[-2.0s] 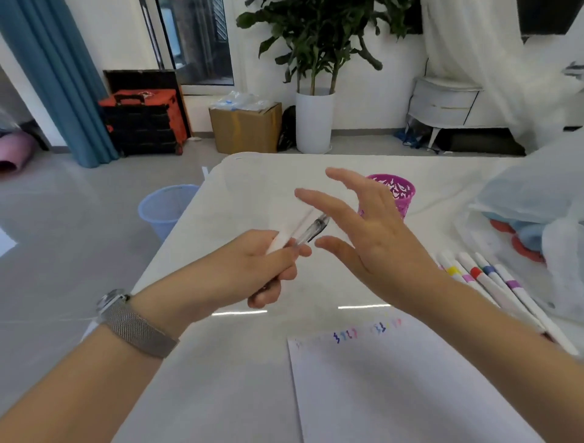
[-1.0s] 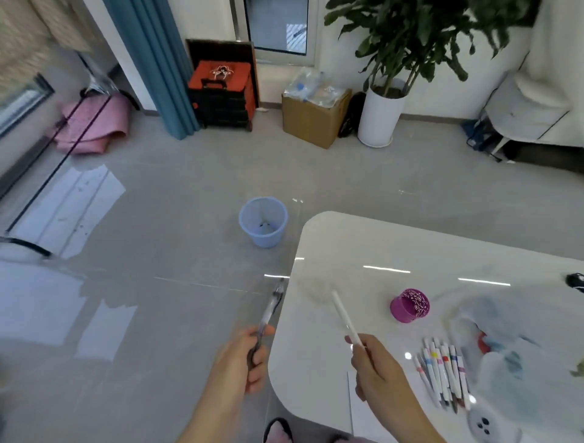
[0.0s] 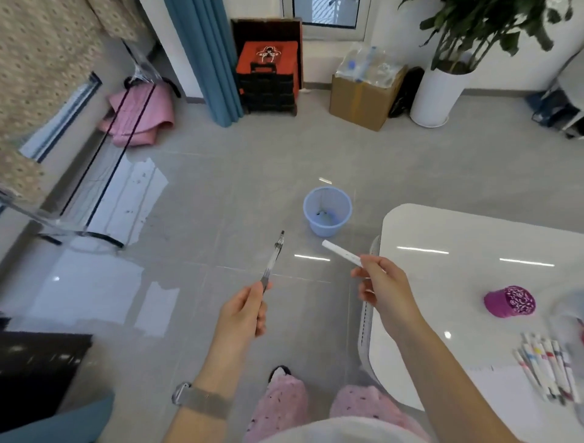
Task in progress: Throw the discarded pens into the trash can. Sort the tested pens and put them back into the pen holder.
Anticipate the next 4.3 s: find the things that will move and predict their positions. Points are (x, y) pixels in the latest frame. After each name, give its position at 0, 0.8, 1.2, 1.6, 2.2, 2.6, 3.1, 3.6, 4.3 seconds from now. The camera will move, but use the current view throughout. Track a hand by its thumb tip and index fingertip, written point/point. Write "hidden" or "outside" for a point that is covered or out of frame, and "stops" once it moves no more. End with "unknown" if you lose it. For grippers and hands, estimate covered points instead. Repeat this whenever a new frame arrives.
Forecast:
white marker: (347, 255) (342, 183) (343, 187) (334, 220) (327, 219) stops
clear gel pen with grey grip: (272, 262) (312, 177) (309, 168) (301, 212) (315, 220) (328, 227) (324, 224) stops
left hand: (259, 282)/(274, 285) (299, 151)/(306, 152) (308, 142)/(313, 142) (306, 189)/(310, 190) (310, 195)/(314, 196) (306, 191)/(305, 192) (303, 194)/(306, 193) (328, 174)/(334, 171) (359, 226)/(366, 229)
right hand: (362, 259)/(356, 260) (348, 160)/(343, 162) (350, 159)/(345, 161) (339, 201)/(337, 204) (330, 201)/(331, 189) (337, 201)/(339, 205) (340, 206)/(340, 204) (385, 196)/(383, 193) (398, 285)/(393, 275)

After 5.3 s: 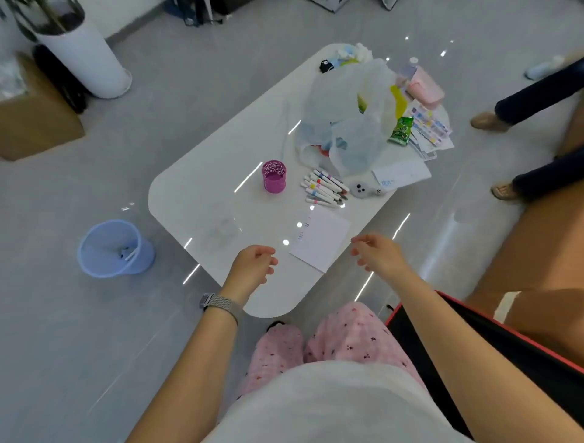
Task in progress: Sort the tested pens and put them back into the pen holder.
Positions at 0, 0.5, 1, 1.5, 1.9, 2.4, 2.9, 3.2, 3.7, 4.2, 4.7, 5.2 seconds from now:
bunch of white markers with colored bands: (325, 188) (325, 188) (325, 188) (325, 188) (325, 188) (321, 189) (310, 224) (307, 247) (302, 255) (310, 249) (312, 252) (310, 256)
left hand: (265, 255)/(275, 249) (278, 223)/(280, 215) (304, 243)/(305, 236) (297, 233)/(298, 226) (312, 260)/(312, 254) (305, 253)/(305, 247) (298, 236)/(300, 231) (306, 237)/(308, 233) (295, 242)/(298, 242) (307, 238)/(311, 233) (308, 238)/(310, 235) (305, 239)/(309, 246)
right hand: (360, 243)/(350, 240) (345, 181)/(340, 182) (334, 203)/(329, 194) (312, 203)/(310, 190) (328, 202)/(323, 195) (321, 197)/(317, 191) (302, 219)/(311, 230) (308, 237)/(313, 251) (324, 206)/(325, 202) (310, 244)/(307, 245) (312, 213)/(310, 210) (318, 196)/(317, 194)

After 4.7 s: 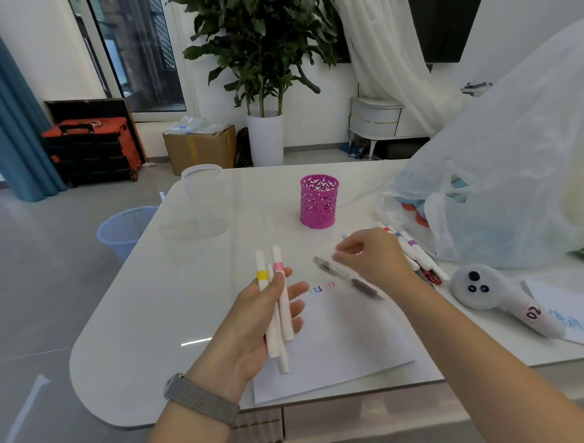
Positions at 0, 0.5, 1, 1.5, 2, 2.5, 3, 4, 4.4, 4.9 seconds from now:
bunch of white markers with colored bands: (275, 306) (258, 302) (249, 292) (258, 304) (259, 296) (271, 311) (270, 297) (291, 304) (286, 305) (277, 299)
left hand: (286, 269)/(298, 271) (277, 261)/(274, 281) (258, 257)/(261, 265) (267, 264)/(275, 272) (269, 263)/(273, 267) (283, 267)/(281, 288) (276, 260)/(286, 265) (302, 271)/(307, 282) (296, 270)/(301, 282) (296, 265)/(296, 269)
right hand: (336, 253)/(337, 251) (370, 253)/(372, 256) (342, 260)/(347, 259) (335, 256)/(330, 258) (340, 251)/(338, 248) (372, 251)/(389, 255) (306, 266)/(315, 294) (384, 252)/(396, 251) (381, 247)/(391, 251) (286, 277)/(289, 270)

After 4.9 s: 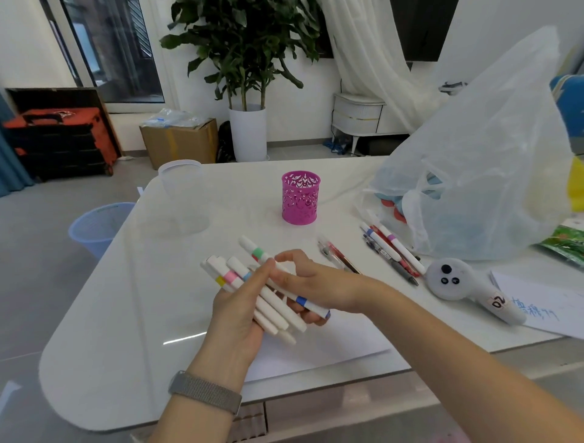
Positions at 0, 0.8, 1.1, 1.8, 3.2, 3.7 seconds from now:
bunch of white markers with colored bands: (257, 296) (238, 287) (241, 291) (248, 296) (252, 291) (240, 283)
left hand: (276, 262)/(277, 266) (249, 251)/(243, 254) (250, 258)/(241, 268) (257, 262)/(247, 270) (262, 253)/(260, 253) (259, 248)/(246, 246)
right hand: (266, 274)/(270, 267) (260, 272)/(250, 294) (342, 240)/(336, 233) (396, 253)/(392, 246) (271, 270)/(281, 295) (257, 248)/(261, 274)

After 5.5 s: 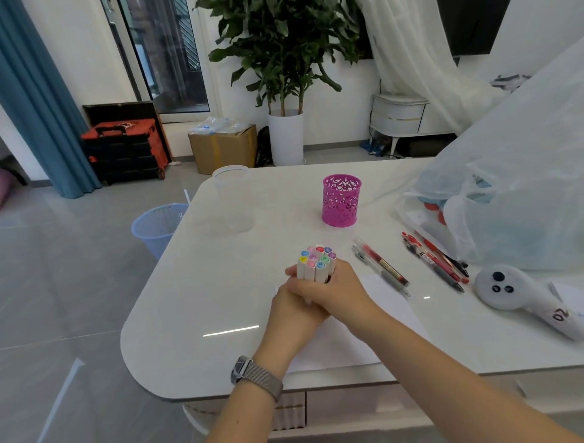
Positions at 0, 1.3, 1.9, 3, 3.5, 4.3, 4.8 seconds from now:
bunch of white markers with colored bands: (316, 267) (345, 176) (341, 182) stops
bunch of red, grey and black gel pens: (381, 267) (381, 267) (372, 257) (307, 276) (315, 268) (334, 275) (325, 274)
left hand: (332, 300)/(330, 272) (283, 243)/(290, 233) (308, 257)/(315, 248) (306, 253)/(319, 258) (312, 251)/(323, 251) (334, 258)/(347, 263) (325, 251)/(334, 257)
right hand: (288, 284)/(291, 273) (333, 166)/(342, 165) (377, 268)/(384, 262) (372, 256)/(372, 264) (430, 269)/(423, 259) (346, 261)/(347, 265) (375, 264)/(368, 267)

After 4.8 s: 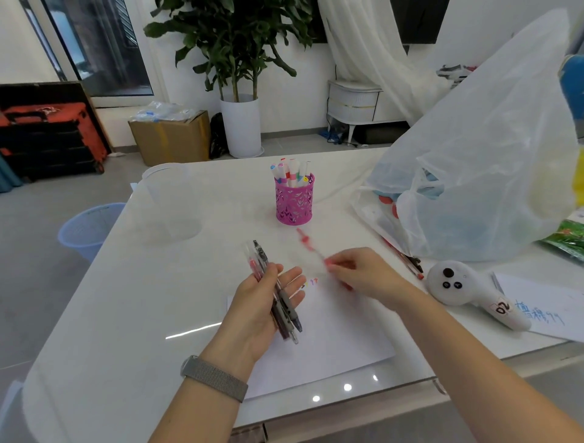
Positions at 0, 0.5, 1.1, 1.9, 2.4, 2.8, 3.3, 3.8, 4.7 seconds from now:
bunch of red, grey and black gel pens: (274, 291) (273, 291) (280, 296) (277, 294) (273, 291) (267, 284) (247, 273) (275, 251) (269, 263)
left hand: (276, 261)/(286, 267) (281, 257)/(286, 269) (292, 257)/(297, 273) (292, 276)/(294, 282) (286, 265)/(289, 274) (269, 259)/(290, 261) (265, 243)/(265, 251) (283, 270)/(288, 271) (249, 295)/(247, 286)
right hand: (331, 268)/(324, 272) (407, 266)/(404, 261) (305, 278)/(297, 285) (398, 252)/(399, 242) (345, 242)/(348, 258) (274, 266)/(302, 302) (274, 253)/(274, 273) (245, 256)/(260, 259) (264, 230)/(272, 233)

